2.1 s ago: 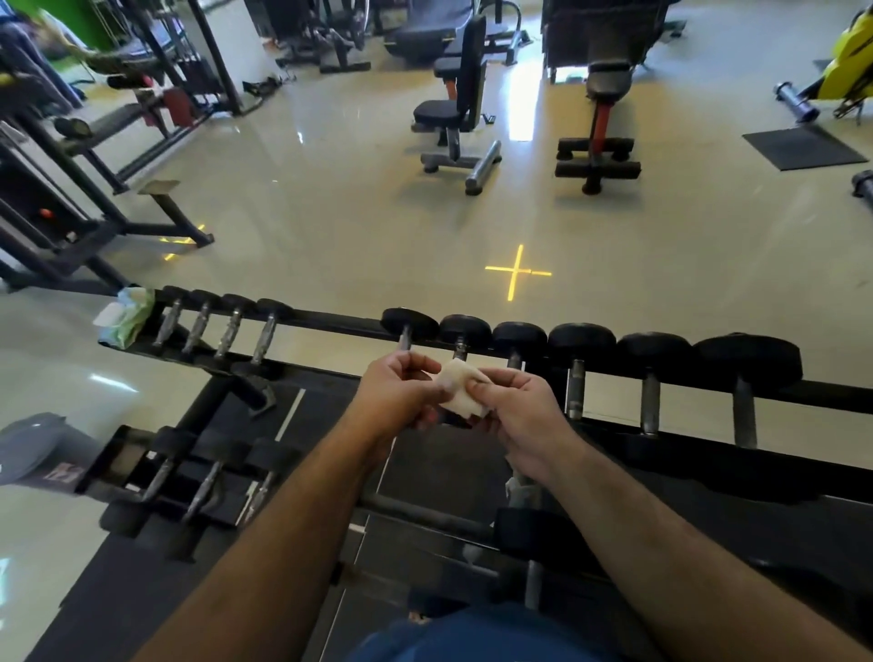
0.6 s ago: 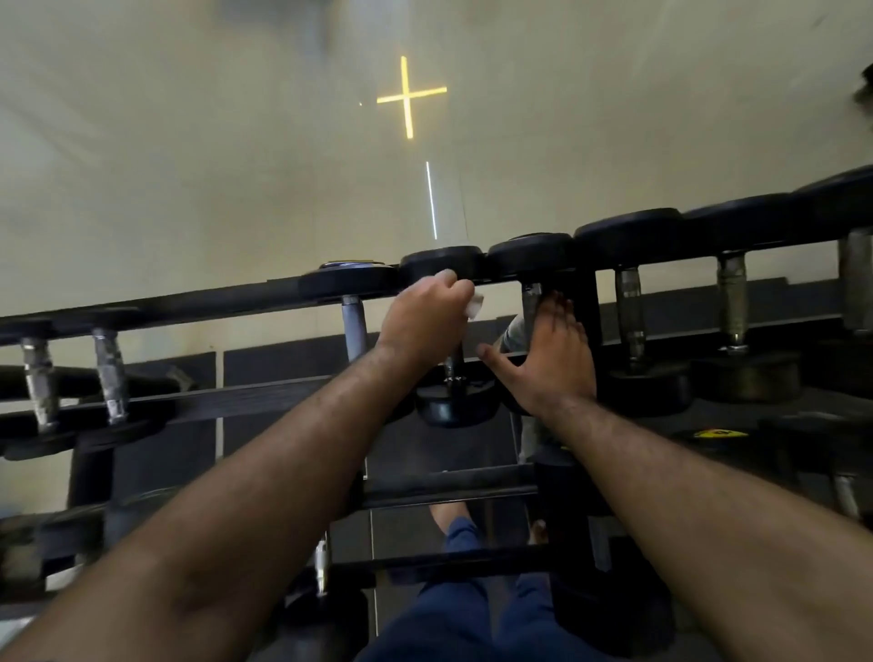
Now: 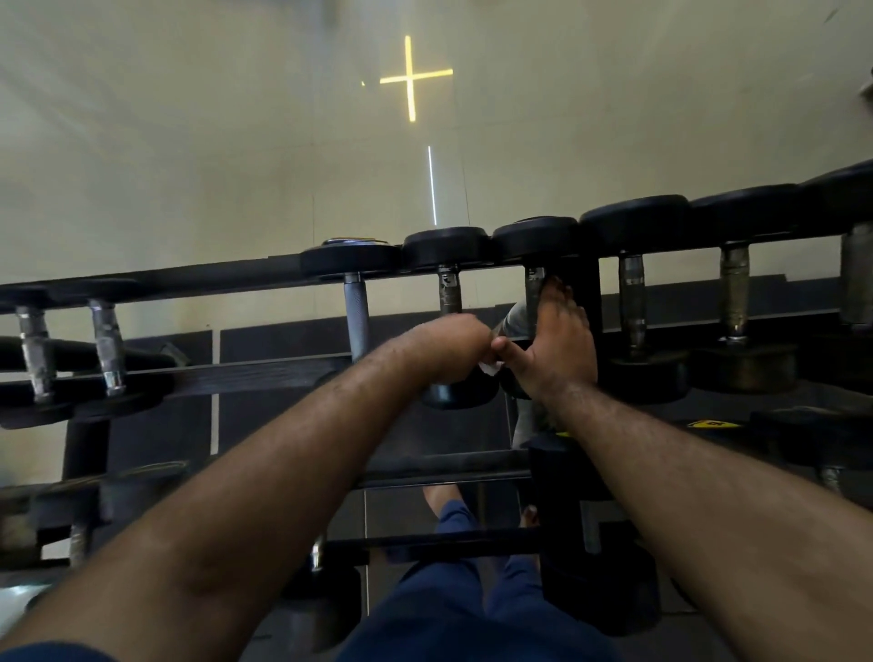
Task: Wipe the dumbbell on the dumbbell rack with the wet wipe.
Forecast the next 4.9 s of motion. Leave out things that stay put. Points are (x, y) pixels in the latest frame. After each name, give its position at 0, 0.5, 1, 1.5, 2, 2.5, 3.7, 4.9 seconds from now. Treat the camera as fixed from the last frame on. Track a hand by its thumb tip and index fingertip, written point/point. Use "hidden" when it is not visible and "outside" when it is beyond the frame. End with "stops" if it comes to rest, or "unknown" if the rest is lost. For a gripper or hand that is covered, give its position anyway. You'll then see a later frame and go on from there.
white wet wipe: (490, 364) (450, 368) (481, 328) (458, 300) (400, 305) (338, 323) (468, 281) (434, 329)
left hand: (470, 359)/(477, 366) (438, 369)/(441, 369) (464, 326)/(469, 328) (450, 302)/(453, 306) (406, 309)/(409, 305) (342, 321)/(343, 315) (441, 308)/(454, 293) (441, 328)/(435, 334)
right hand: (487, 337)/(548, 284) (487, 333)/(544, 284) (486, 332)/(543, 291) (486, 330)/(546, 289) (443, 408)/(472, 316) (433, 398)/(423, 372) (452, 416)/(520, 288) (463, 416)/(516, 298)

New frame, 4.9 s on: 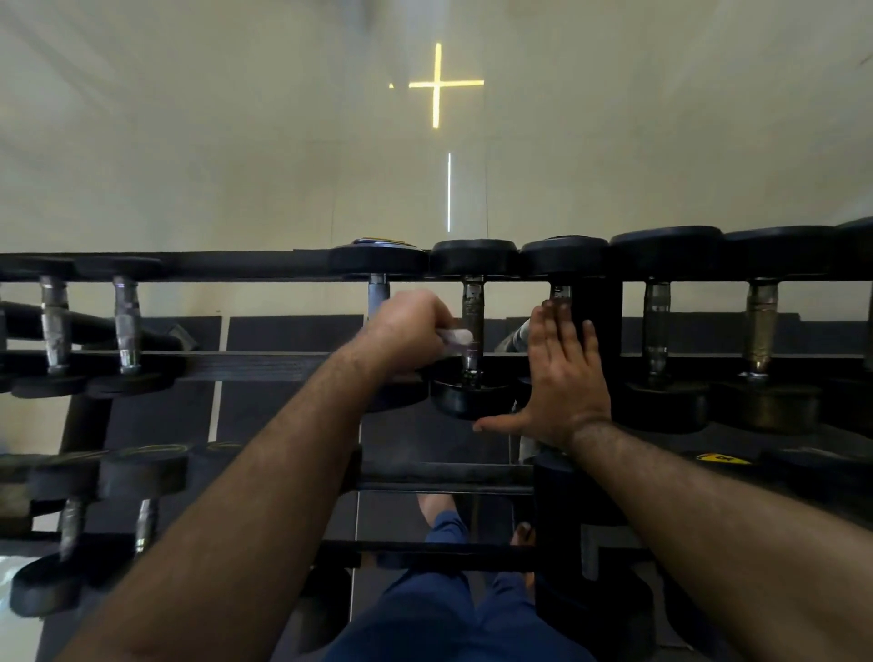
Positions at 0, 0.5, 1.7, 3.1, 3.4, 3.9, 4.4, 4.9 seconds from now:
white wet wipe: (457, 337) (468, 373) (438, 305) (455, 374) (483, 295) (458, 361) (471, 366) (484, 371)
left hand: (464, 337)/(457, 342) (441, 370)/(463, 367) (425, 314)/(438, 304) (457, 368)/(452, 370) (476, 295)/(468, 301) (440, 366)/(441, 366) (460, 369)/(457, 369) (460, 382)/(475, 375)
right hand: (477, 427)/(540, 314) (472, 423)/(538, 312) (472, 398)/(514, 327) (478, 404)/(564, 288) stops

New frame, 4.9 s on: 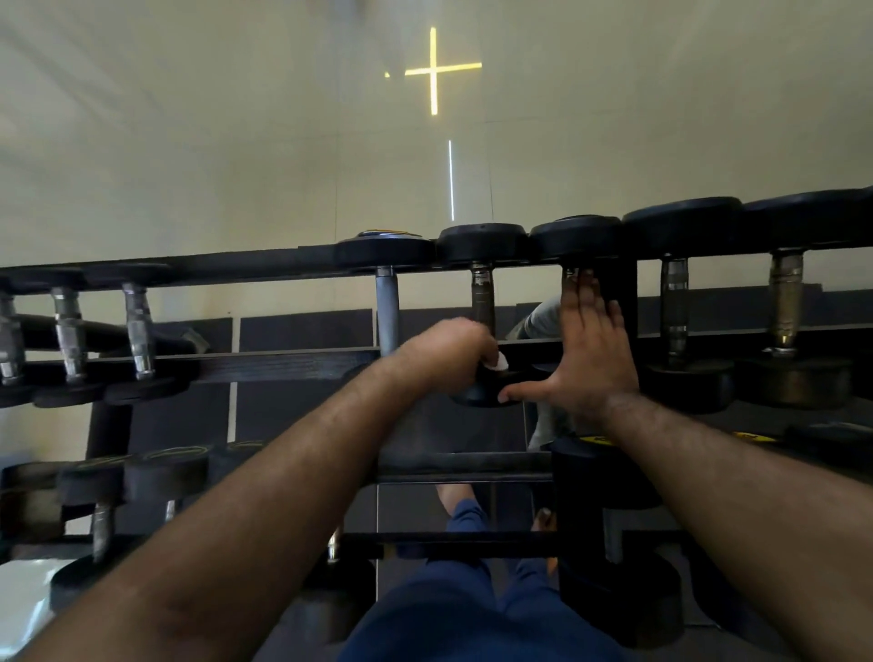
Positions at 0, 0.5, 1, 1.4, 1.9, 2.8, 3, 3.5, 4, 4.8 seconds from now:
white wet wipe: (498, 362) (484, 365) (587, 335) (596, 271) (610, 278) (597, 343) (594, 358) (591, 357) (560, 336) (499, 294)
small black dumbbell with metal handle: (572, 291) (572, 291) (572, 291) (572, 291) (572, 291) (572, 291) (572, 291) (572, 291) (572, 291) (572, 309)
left hand: (473, 374)/(488, 366) (475, 366)/(484, 360) (569, 341)/(577, 332) (581, 290)/(588, 279) (584, 294)/(591, 287) (556, 368)/(560, 358) (589, 356)/(592, 354) (564, 358)/(585, 354) (574, 372)/(582, 369) (483, 300)/(502, 282)
right hand: (497, 395)/(573, 274) (516, 391)/(577, 282) (619, 386)/(692, 283) (614, 406)/(691, 276) (605, 397)/(684, 277) (601, 400)/(682, 276) (600, 398)/(679, 277) (603, 398)/(680, 277) (611, 395)/(679, 279) (552, 404)/(536, 375)

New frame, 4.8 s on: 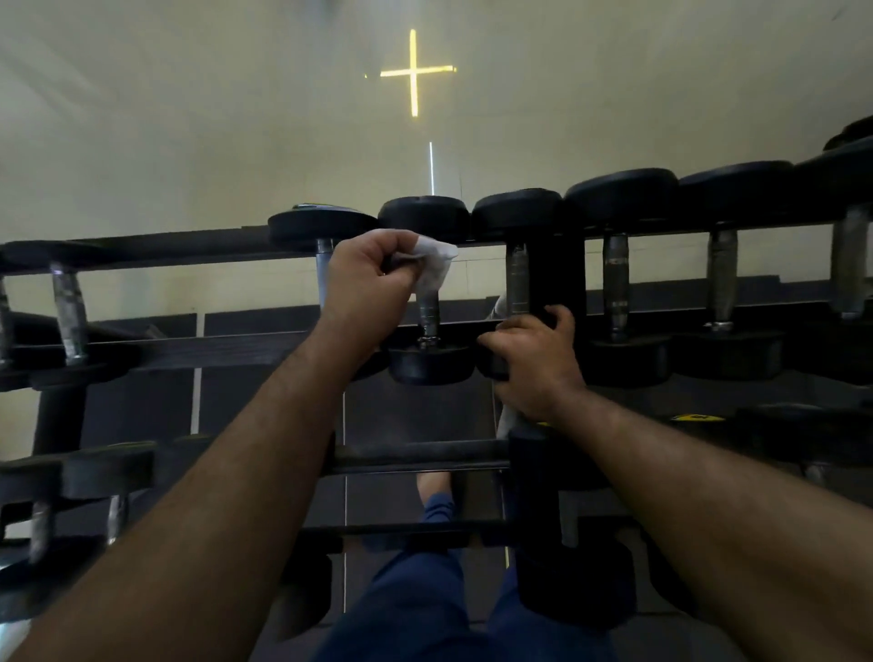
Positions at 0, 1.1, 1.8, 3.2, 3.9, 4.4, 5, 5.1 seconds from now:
white wet wipe: (431, 261) (544, 254) (551, 335) (521, 339) (406, 260) (483, 260) (534, 302) (557, 281)
small black dumbbell with metal handle: (518, 285) (536, 278) (536, 278) (536, 278) (519, 282) stops
left hand: (416, 268)/(431, 248) (520, 275)/(535, 267) (530, 333)/(550, 337) (497, 347)/(522, 340) (401, 268)/(409, 244) (471, 271)/(480, 245) (525, 295)/(534, 291) (551, 281)/(558, 275)
right hand: (499, 381)/(483, 352) (540, 360)/(627, 243) (543, 367)/(627, 247) (540, 366)/(628, 243) (498, 382)/(489, 348) (536, 354)/(582, 271) (541, 387)/(599, 252) (542, 386)/(600, 252)

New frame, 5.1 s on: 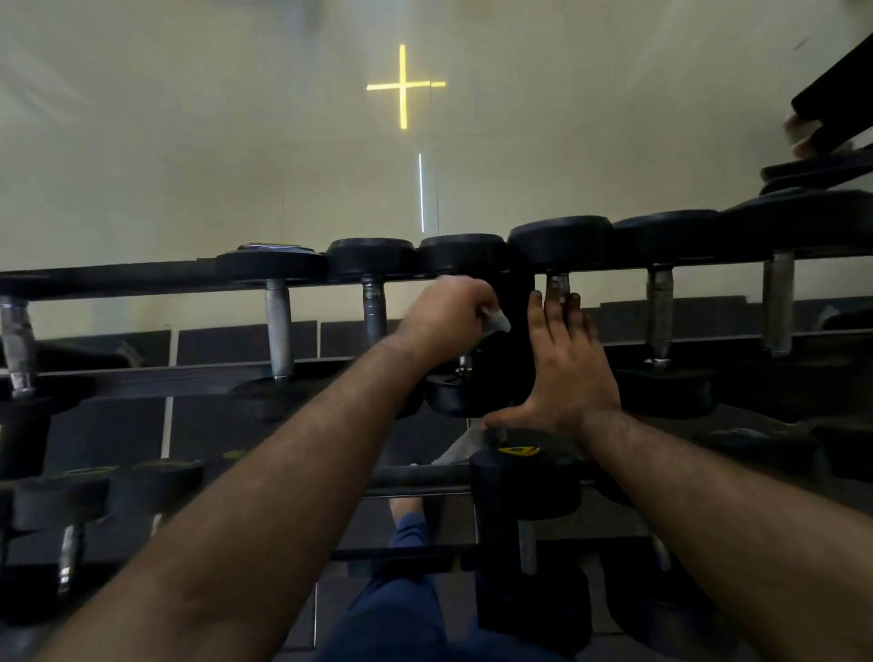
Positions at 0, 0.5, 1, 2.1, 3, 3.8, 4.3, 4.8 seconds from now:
white wet wipe: (495, 321) (486, 333) (478, 345) (483, 358) (568, 293) (589, 280) (605, 319) (621, 370)
left hand: (489, 321)/(496, 315) (441, 351)/(452, 351) (451, 360)/(472, 352) (473, 357)/(484, 356) (556, 306)/(564, 281) (558, 299)/(581, 282) (583, 323)/(609, 317) (602, 371)/(621, 368)
right hand: (477, 424)/(537, 293) (475, 420)/(535, 297) (477, 416)/(537, 298) (476, 420)/(536, 300) (616, 370)/(680, 279) (594, 395)/(666, 296) stops

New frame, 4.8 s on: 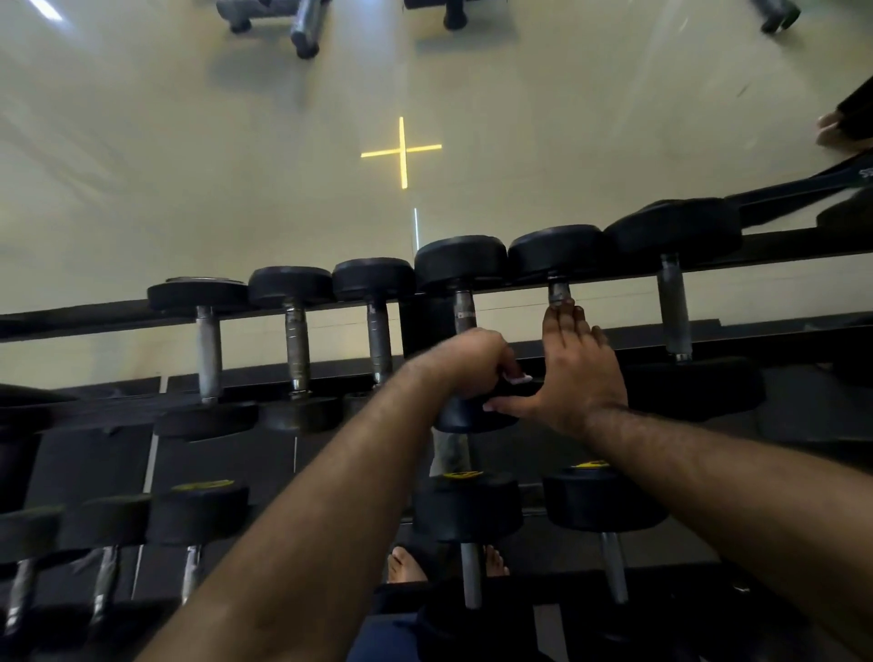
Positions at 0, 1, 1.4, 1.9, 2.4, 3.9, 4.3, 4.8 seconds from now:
white wet wipe: (517, 378) (464, 376) (368, 342) (344, 357) (398, 341) (495, 378) (477, 376) (476, 380)
left hand: (498, 380)/(518, 376) (445, 374)/(465, 372) (370, 352)/(371, 331) (354, 367)/(341, 346) (402, 357)/(394, 329) (479, 379)/(493, 381) (471, 367)/(476, 362) (452, 365)/(477, 363)
right hand: (483, 402)/(556, 309) (484, 396)/(550, 308) (429, 461)/(438, 382) (439, 422)/(427, 402) (446, 420)/(468, 360) (482, 404)/(551, 297) stops

